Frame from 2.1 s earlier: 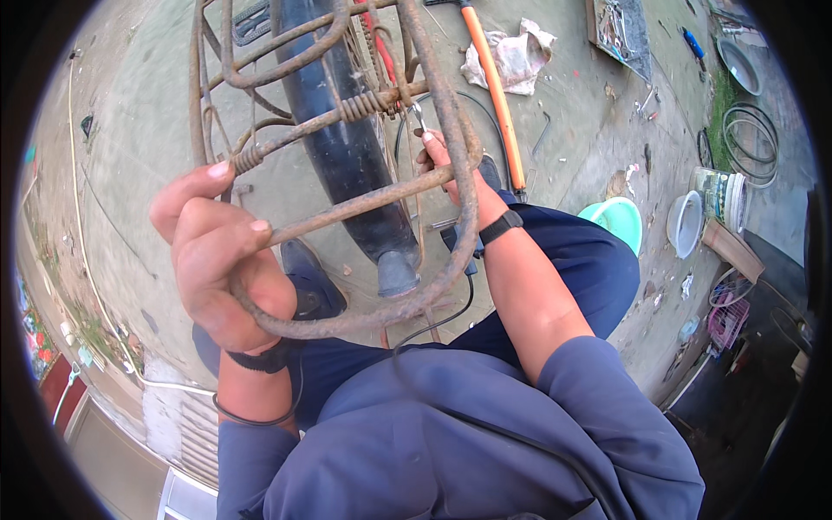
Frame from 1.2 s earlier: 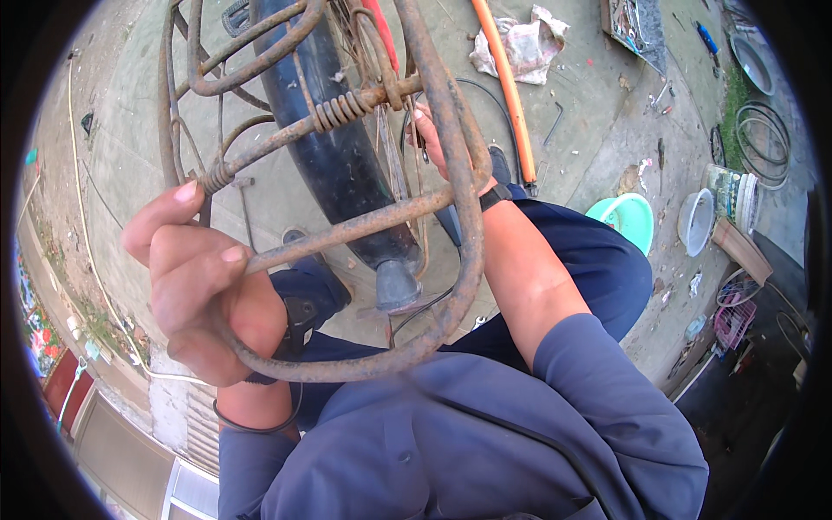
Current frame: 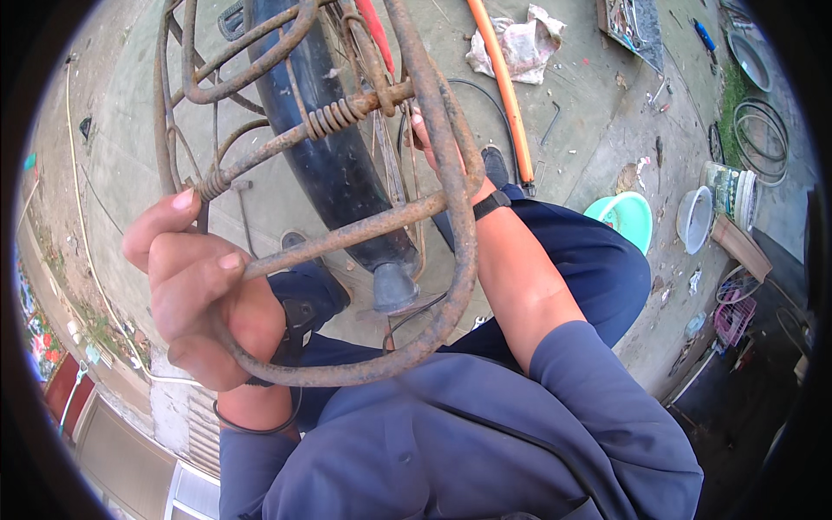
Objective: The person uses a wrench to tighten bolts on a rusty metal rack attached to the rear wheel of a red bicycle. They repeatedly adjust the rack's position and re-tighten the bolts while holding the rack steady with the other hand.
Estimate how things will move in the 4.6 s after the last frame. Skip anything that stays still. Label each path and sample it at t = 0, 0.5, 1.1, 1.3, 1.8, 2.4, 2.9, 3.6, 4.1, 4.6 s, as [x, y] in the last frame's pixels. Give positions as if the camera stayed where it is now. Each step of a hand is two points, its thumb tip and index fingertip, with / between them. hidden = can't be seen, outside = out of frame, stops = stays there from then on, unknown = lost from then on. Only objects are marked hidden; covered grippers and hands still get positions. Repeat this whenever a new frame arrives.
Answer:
metal open-end wrench: [413, 112] [412, 110] [414, 118] [418, 109] [431, 121] [412, 123] [416, 116] hidden hidden [412, 114]
red bicycle with rusty rear rack: [309, 127] [307, 127] [300, 131] [294, 134] [304, 129] [310, 126] [302, 128] [310, 126] stops
left hand: [199, 338]/[228, 253] [210, 348]/[229, 249] [245, 261]/[237, 252] [237, 279]/[239, 243] [252, 306]/[239, 247] [195, 349]/[229, 253] [246, 285]/[237, 253] [251, 322]/[236, 252] [180, 370]/[228, 255] [222, 307]/[233, 249]
right hand: [414, 117]/[407, 108] [411, 113]/[405, 105] [413, 117]/[403, 128] [420, 112]/[413, 134] [432, 137]/[421, 139] [416, 126]/[407, 117] [415, 125]/[406, 131] [429, 132]/[419, 134] [417, 128]/[408, 121] [412, 127]/[404, 125]

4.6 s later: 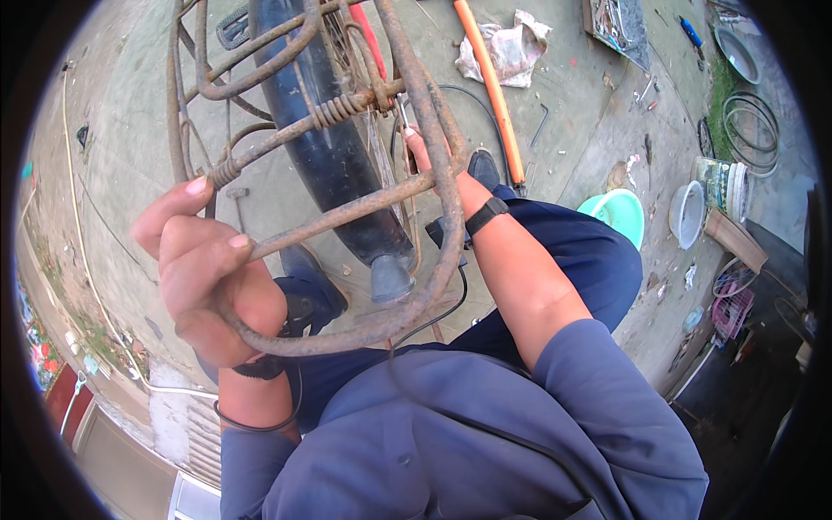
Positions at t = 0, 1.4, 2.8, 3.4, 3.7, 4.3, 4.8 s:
left hand: [229, 287]/[239, 235] [270, 314]/[232, 236] [193, 334]/[231, 242] [224, 301]/[234, 241] [260, 274]/[236, 238] [276, 316]/[238, 231] [248, 278]/[234, 240]
right hand: [404, 132]/[397, 130] [403, 132]/[397, 126] [405, 143]/[397, 133] [405, 132]/[395, 125] [404, 131]/[396, 132] [426, 134]/[418, 143] [413, 137]/[404, 131]

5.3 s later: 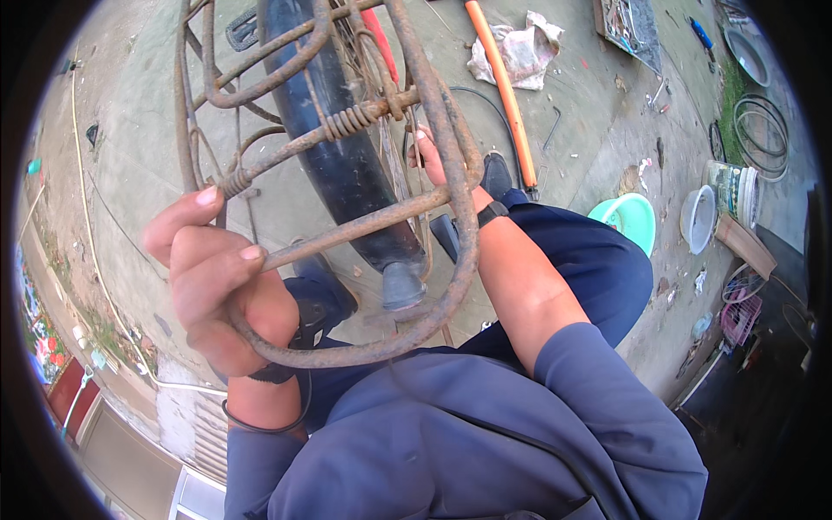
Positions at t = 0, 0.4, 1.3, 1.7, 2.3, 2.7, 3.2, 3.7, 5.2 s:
metal open-end wrench: [416, 127] [426, 118] [424, 137] [423, 140] [422, 145] [428, 127] [437, 127] hidden [419, 134]
red bicycle with rusty rear rack: [325, 129] [294, 140] [312, 133] [313, 133] [301, 87] [273, 75] [269, 92] [312, 126] [314, 129]
left hand: [263, 289]/[248, 249] [226, 307]/[265, 241] [235, 326]/[262, 248] [268, 313]/[249, 253] [266, 251]/[265, 257] [244, 290]/[277, 241] [238, 293]/[275, 239] [249, 288]/[249, 250] [206, 348]/[245, 259]
right hand: [414, 134]/[408, 128] [428, 126]/[420, 137] [425, 143]/[416, 139] [421, 144]/[415, 135] [416, 137]/[410, 131] [428, 129]/[420, 137] [444, 137]/[433, 144] [426, 142]/[418, 138] [419, 141]/[413, 133]

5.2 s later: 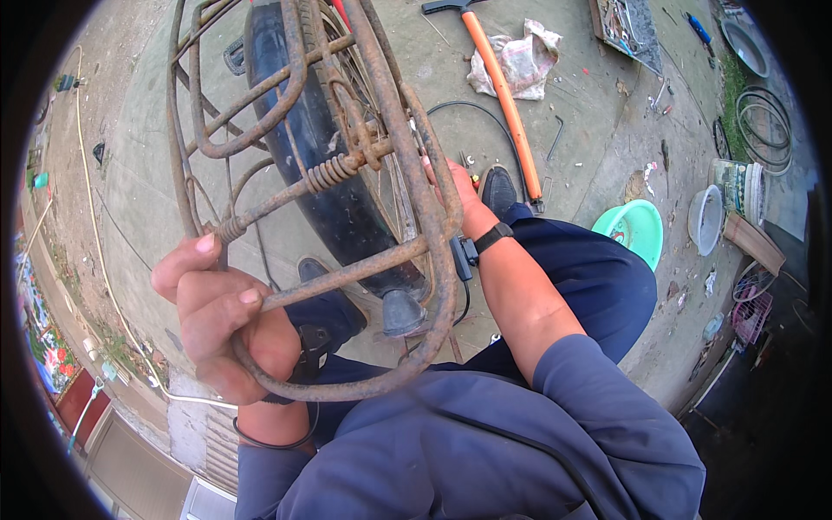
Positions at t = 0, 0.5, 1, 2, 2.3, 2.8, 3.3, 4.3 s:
metal open-end wrench: [421, 151] [420, 144] [420, 140] [420, 132] [433, 147] hidden hidden [417, 146]
red bicycle with rusty rear rack: [306, 166] [306, 167] [307, 165] [287, 160] [297, 159] [308, 158] stops
left hand: [214, 377]/[248, 293] [214, 380]/[249, 293] [254, 304]/[245, 289] [238, 321]/[255, 274] [237, 338]/[260, 275] [254, 299]/[243, 286] [235, 335]/[244, 291] [257, 298]/[256, 286]
right hand: [421, 158]/[415, 150] [417, 150]/[413, 141] [415, 150]/[410, 143] [422, 145]/[415, 161] [436, 163]/[428, 167] [425, 156]/[417, 151] [421, 155]/[417, 148] [416, 150]/[409, 147]

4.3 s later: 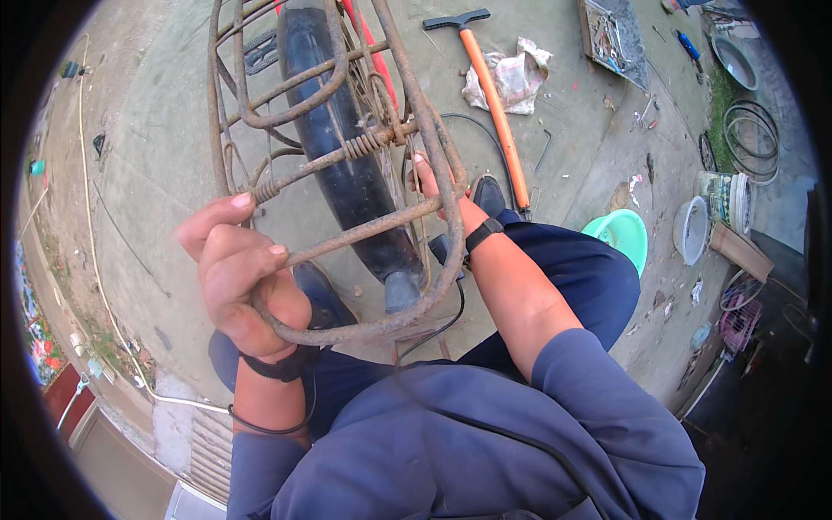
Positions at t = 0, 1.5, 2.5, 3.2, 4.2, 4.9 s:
metal open-end wrench: [413, 153] hidden hidden hidden [495, 127] [496, 46]
red bicycle with rusty rear rack: [331, 143] [332, 148] [333, 152] [314, 81] [304, 8] [305, 3]
left hand: [278, 259]/[276, 252] [248, 305]/[265, 256] [260, 295]/[267, 260] [288, 288]/[276, 254] [258, 272]/[282, 244] [263, 265]/[281, 245]
right hand: [413, 157]/[406, 154] [418, 161]/[414, 155] [413, 150]/[408, 143] [416, 156]/[411, 154] [493, 114]/[482, 118] [500, 45]/[466, 48]

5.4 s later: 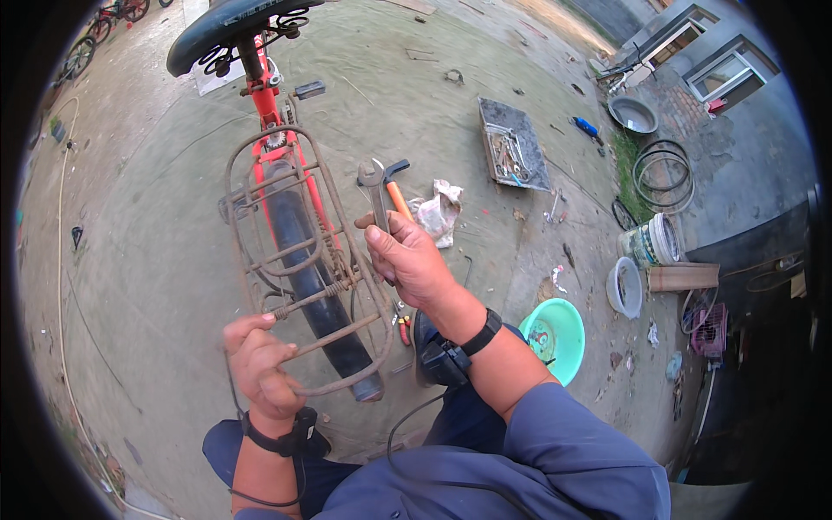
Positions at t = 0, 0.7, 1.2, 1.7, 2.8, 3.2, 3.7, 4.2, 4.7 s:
metal open-end wrench: [380, 214] [402, 216] [413, 245] [361, 291] hidden hidden [360, 299] hidden hidden
red bicycle with rusty rear rack: [286, 195] [287, 202] [303, 252] [311, 273] [310, 286] [310, 286] [312, 282] stops
right hand: [369, 227]/[358, 224] [408, 208]/[381, 211] [415, 243]/[406, 235] [366, 300]/[361, 294] [360, 301]/[355, 294] [359, 297]/[353, 289] [359, 304]/[355, 310] [373, 306]/[377, 314] [362, 311]/[366, 310]

